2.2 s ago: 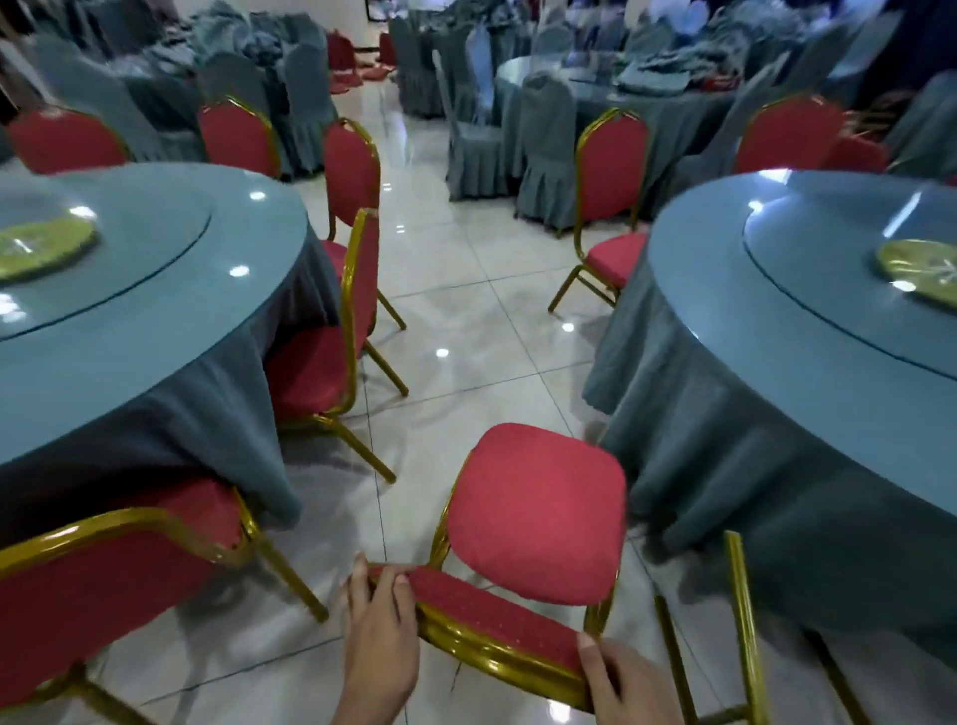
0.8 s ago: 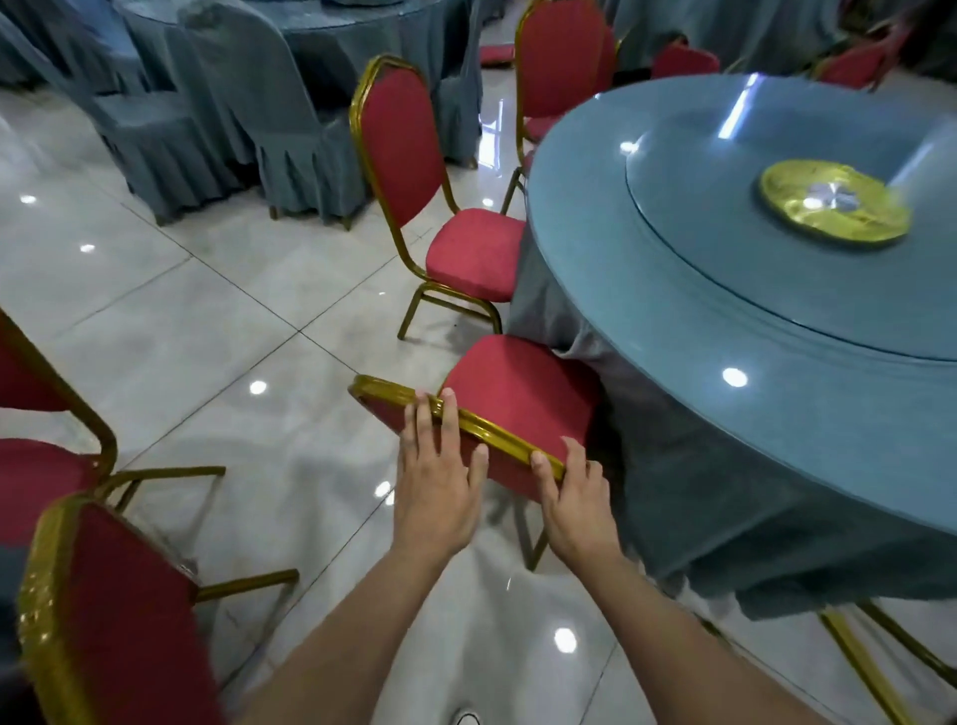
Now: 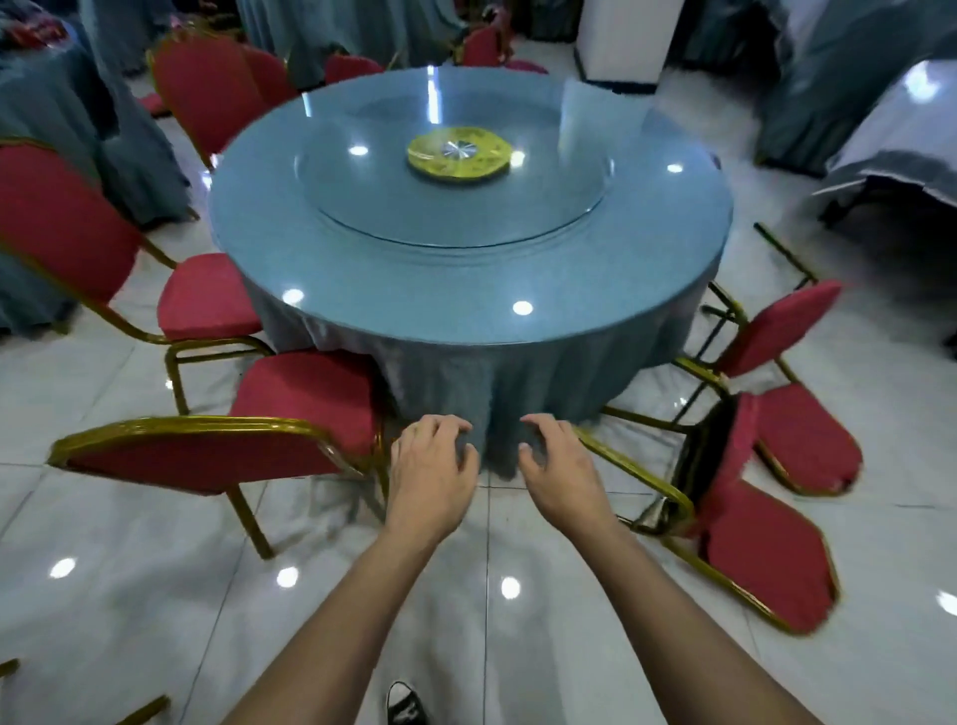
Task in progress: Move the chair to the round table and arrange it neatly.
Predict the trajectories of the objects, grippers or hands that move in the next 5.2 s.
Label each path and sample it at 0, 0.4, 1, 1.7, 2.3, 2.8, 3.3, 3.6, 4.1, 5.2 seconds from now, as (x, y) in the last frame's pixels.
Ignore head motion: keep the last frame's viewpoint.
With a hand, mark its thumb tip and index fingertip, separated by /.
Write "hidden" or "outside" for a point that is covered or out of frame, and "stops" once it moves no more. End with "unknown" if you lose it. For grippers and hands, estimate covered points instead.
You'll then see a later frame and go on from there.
red chair with gold frame: (730, 505) (730, 505) (730, 505) (730, 505) (730, 505) (731, 522) (776, 511) (854, 500) (917, 465) (752, 428)
left hand: (479, 444)/(479, 426) (827, 510)/(817, 489) outside outside (902, 532)/(877, 524) (777, 590)/(754, 590) (843, 597)/(814, 603) (950, 602)/(916, 617) outside (828, 442)/(800, 450)
right hand: (530, 443)/(533, 419) (873, 526)/(865, 501) outside outside (895, 473)/(877, 466) (782, 509)/(772, 495) (843, 511)/(826, 493) (917, 481)/(903, 471) outside (850, 426)/(817, 423)

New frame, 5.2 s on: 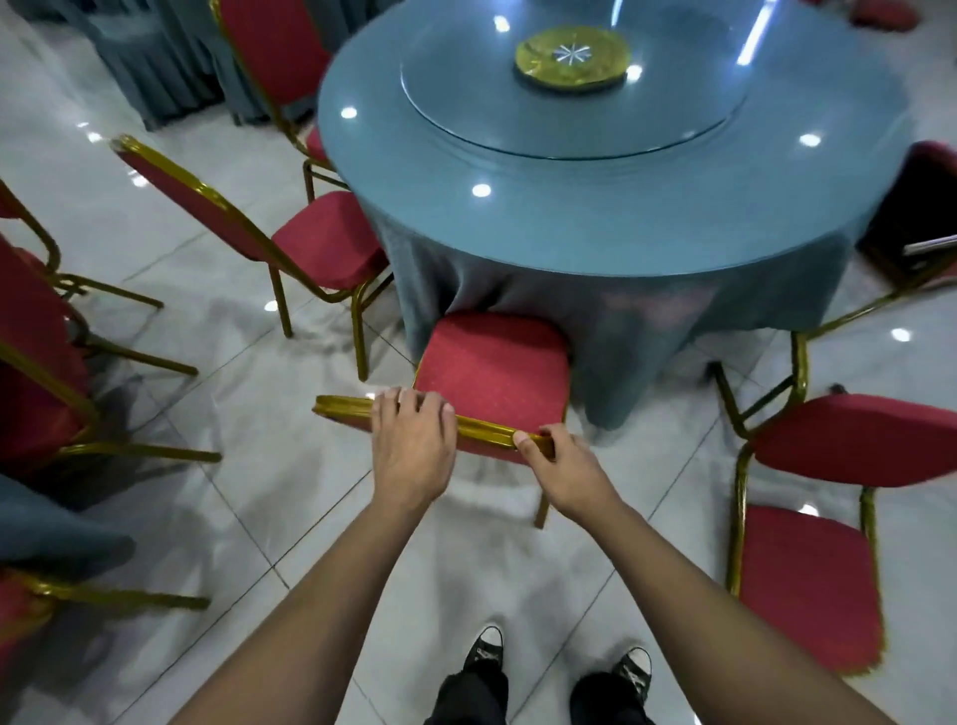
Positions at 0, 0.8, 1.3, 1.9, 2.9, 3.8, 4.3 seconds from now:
red chair with gold frame: (486, 396) (403, 405) stops
red chair with gold frame: (825, 501) (825, 501) (825, 501) (825, 501) (866, 560) outside outside
left hand: (450, 409)/(447, 410) outside outside (921, 651)/(908, 639) (826, 641)/(793, 603) outside outside
right hand: (524, 433)/(538, 430) outside outside outside (955, 661)/outside outside outside

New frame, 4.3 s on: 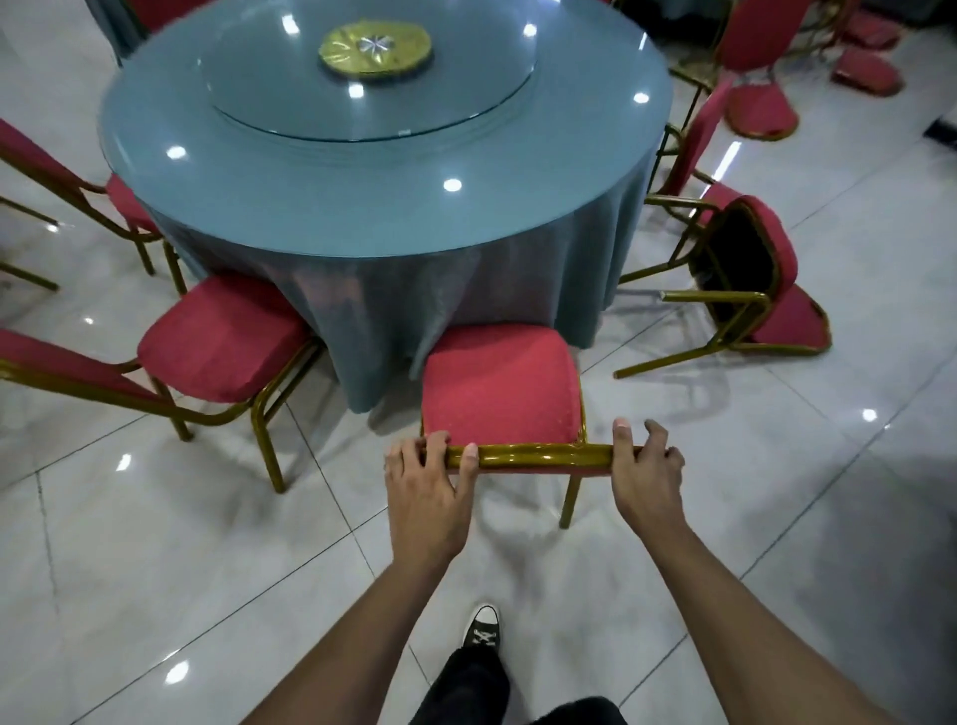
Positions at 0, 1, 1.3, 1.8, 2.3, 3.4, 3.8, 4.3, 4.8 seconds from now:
red chair with gold frame: (504, 419) (558, 337) stops
red chair with gold frame: (748, 281) (748, 281) (748, 281) (748, 281) (748, 281) (748, 281) (748, 281) (748, 281) (728, 321)
left hand: (468, 444)/(452, 443) (786, 333)/(779, 326) (918, 271)/(913, 267) outside outside outside outside/(953, 130) (849, 293)/(837, 298) (818, 330)/(808, 341)
right hand: (622, 423)/(647, 424) (846, 335)/(843, 312) outside outside outside outside (926, 107)/(913, 108) (809, 253)/(793, 248) (784, 282)/(769, 277)

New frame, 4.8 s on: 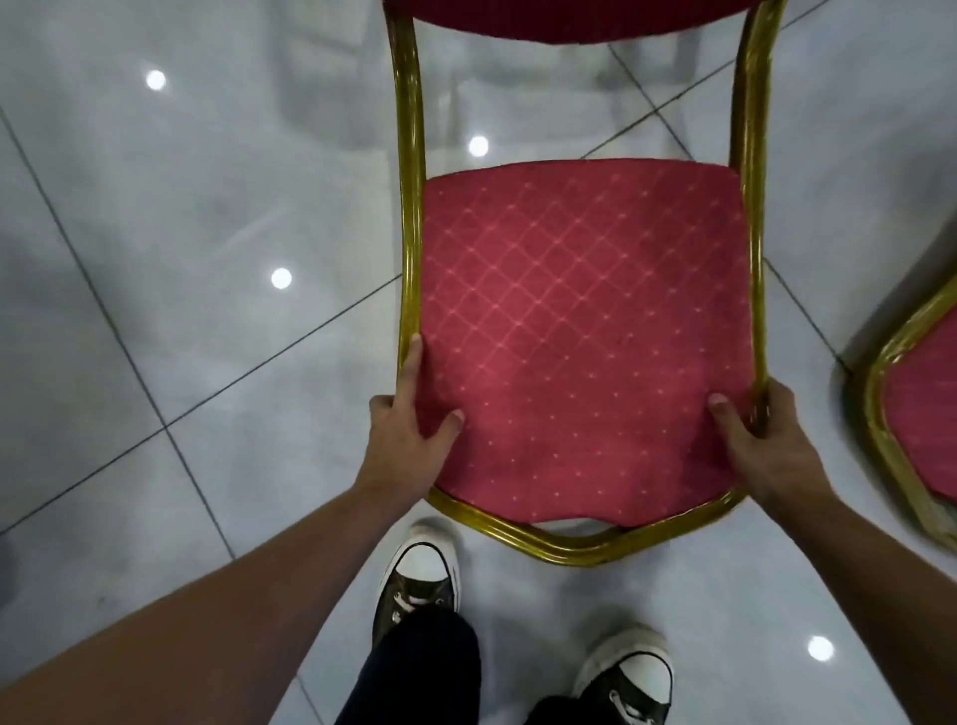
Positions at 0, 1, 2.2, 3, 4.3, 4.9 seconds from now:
red chair with gold frame: (586, 254) hidden outside stops
red chair with gold frame: (918, 411) (918, 411) (918, 411) (918, 411) outside hidden

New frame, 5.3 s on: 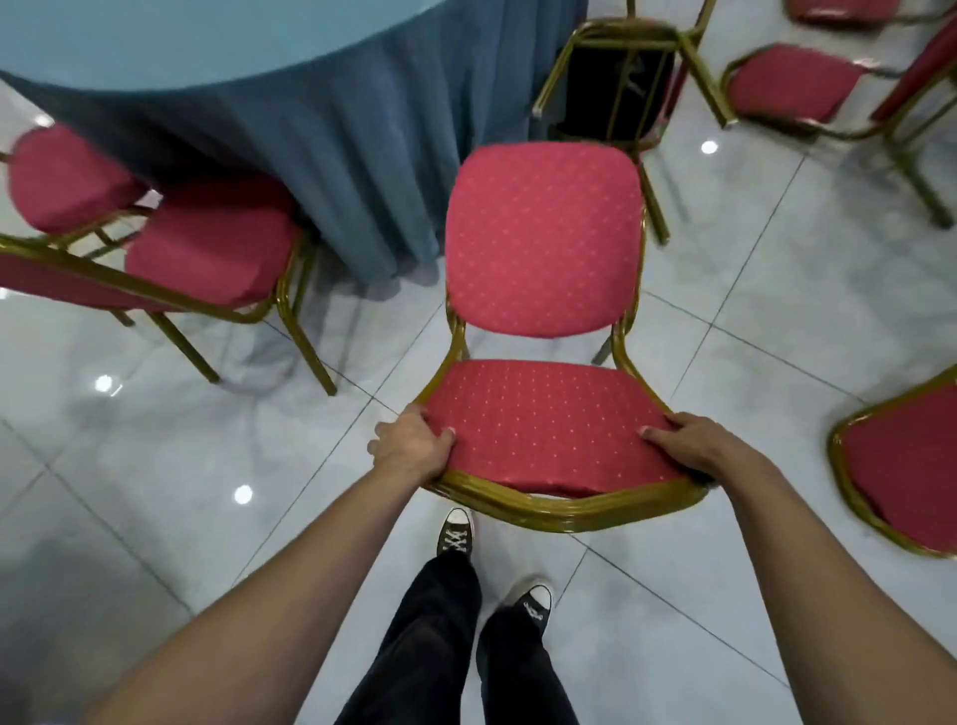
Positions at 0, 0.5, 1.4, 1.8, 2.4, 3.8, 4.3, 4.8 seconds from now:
red chair with gold frame: (544, 336) (532, 270) (489, 220) (447, 199) (437, 218) stops
left hand: (453, 422)/(426, 414) (500, 314)/(490, 294) (490, 107)/(449, 97) (455, 46)/(406, 50) outside outside outside outside
right hand: (642, 422)/(666, 416) (679, 272)/(706, 262) (605, 63)/(617, 62) (535, 19)/(552, 29) outside outside outside outside

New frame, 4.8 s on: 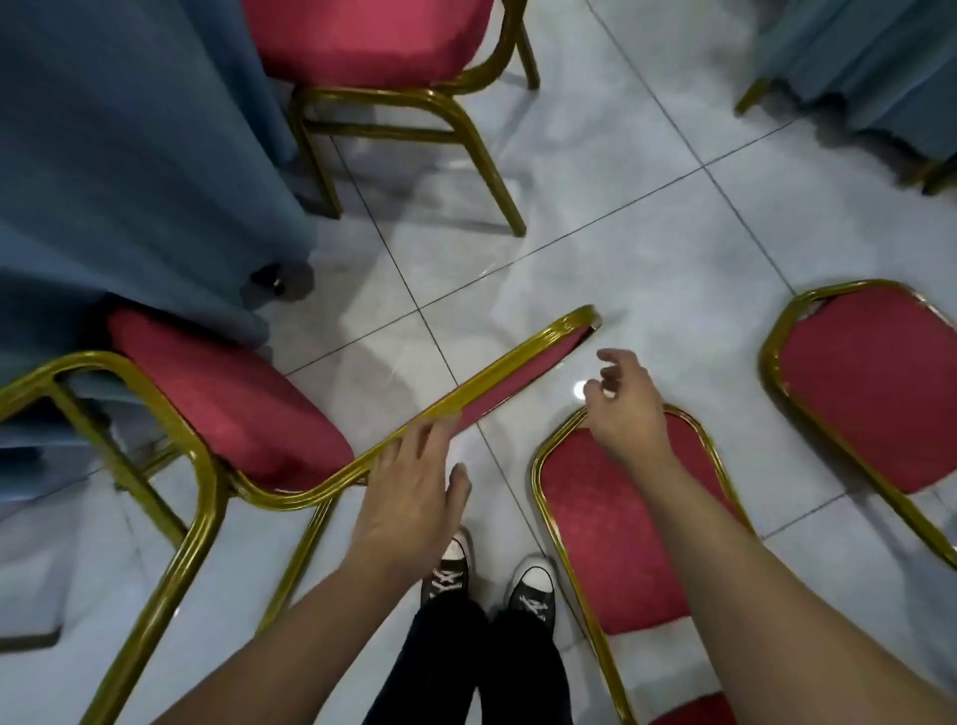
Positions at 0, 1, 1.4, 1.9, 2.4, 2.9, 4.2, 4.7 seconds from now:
red chair with gold frame: (307, 448) (295, 463) (156, 573) outside outside (96, 571) (127, 322) (111, 321)
left hand: (458, 458)/(452, 406) (398, 555)/(393, 508) outside unknown
right hand: (596, 379)/(602, 350) (739, 370)/(729, 335) unknown

